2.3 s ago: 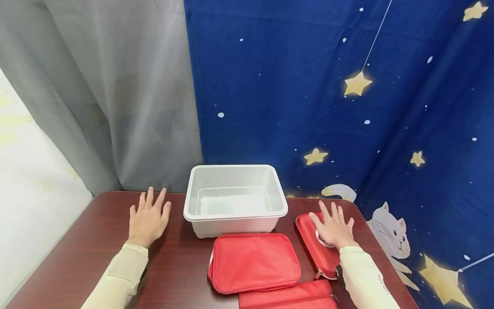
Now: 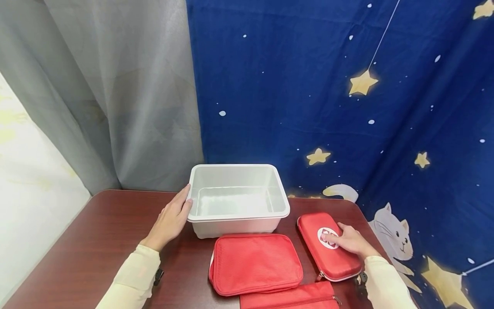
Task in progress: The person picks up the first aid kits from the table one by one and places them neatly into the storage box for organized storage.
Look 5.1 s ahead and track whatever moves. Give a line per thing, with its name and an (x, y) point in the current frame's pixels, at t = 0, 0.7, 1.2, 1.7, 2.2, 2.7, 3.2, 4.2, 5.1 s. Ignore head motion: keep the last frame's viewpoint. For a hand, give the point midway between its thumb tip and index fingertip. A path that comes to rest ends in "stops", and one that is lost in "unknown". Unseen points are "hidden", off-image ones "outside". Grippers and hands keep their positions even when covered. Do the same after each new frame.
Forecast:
red hard first aid case with white logo: (328, 245) (328, 245) (328, 246) (328, 246) (327, 245) (328, 237) (327, 227) (318, 204) (292, 195)
right hand: (324, 233) (329, 237) (329, 236) (330, 236) (330, 233) (334, 229) (333, 212) (326, 190) (301, 181)

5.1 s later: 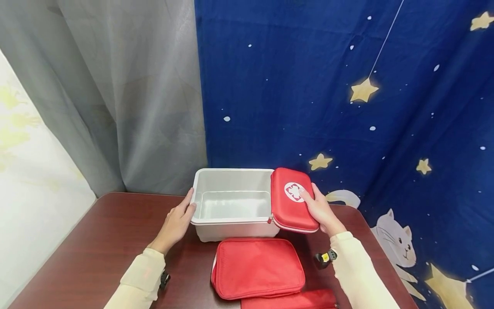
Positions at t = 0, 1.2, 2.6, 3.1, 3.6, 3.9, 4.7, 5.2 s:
red hard first aid case with white logo: (294, 199) (278, 190) (257, 193) (254, 195) (243, 211) stops
right hand: (304, 186) (288, 177) (271, 179) (267, 182) (270, 181) (273, 180) (288, 182) (296, 190)

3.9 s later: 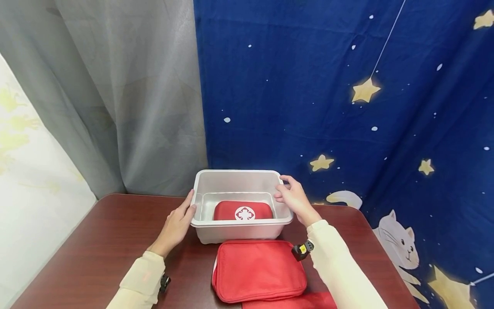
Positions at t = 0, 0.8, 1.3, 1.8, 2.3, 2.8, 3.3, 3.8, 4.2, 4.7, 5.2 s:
right hand: (274, 181) (289, 183) (297, 192) (298, 201) (298, 214) (295, 223) (291, 233) (290, 238) (286, 243) (282, 248) (281, 250)

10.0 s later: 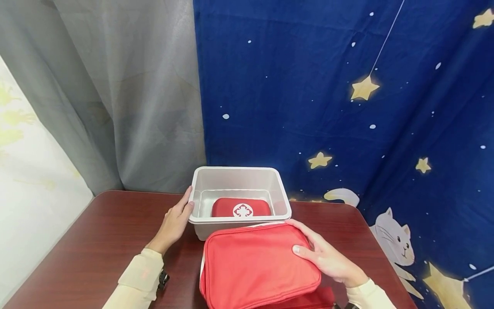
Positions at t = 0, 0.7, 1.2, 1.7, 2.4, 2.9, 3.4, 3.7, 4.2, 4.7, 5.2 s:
large red fabric first aid bag: (260, 266) (258, 240) (254, 222) (253, 207) (249, 199) (246, 195) (244, 194) (244, 197) (241, 198) (235, 199) (237, 202)
right hand: (286, 235) (285, 214) (282, 202) (281, 192) (277, 186) (274, 183) (273, 181) (272, 181) (268, 183) stops

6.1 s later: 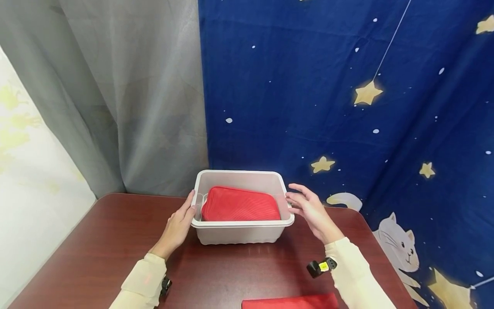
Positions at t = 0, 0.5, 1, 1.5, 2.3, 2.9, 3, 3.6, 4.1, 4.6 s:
right hand: (285, 191) (295, 202) (298, 218) (303, 233) (312, 254) (314, 265) (314, 265) (319, 285) (318, 294) (317, 304)

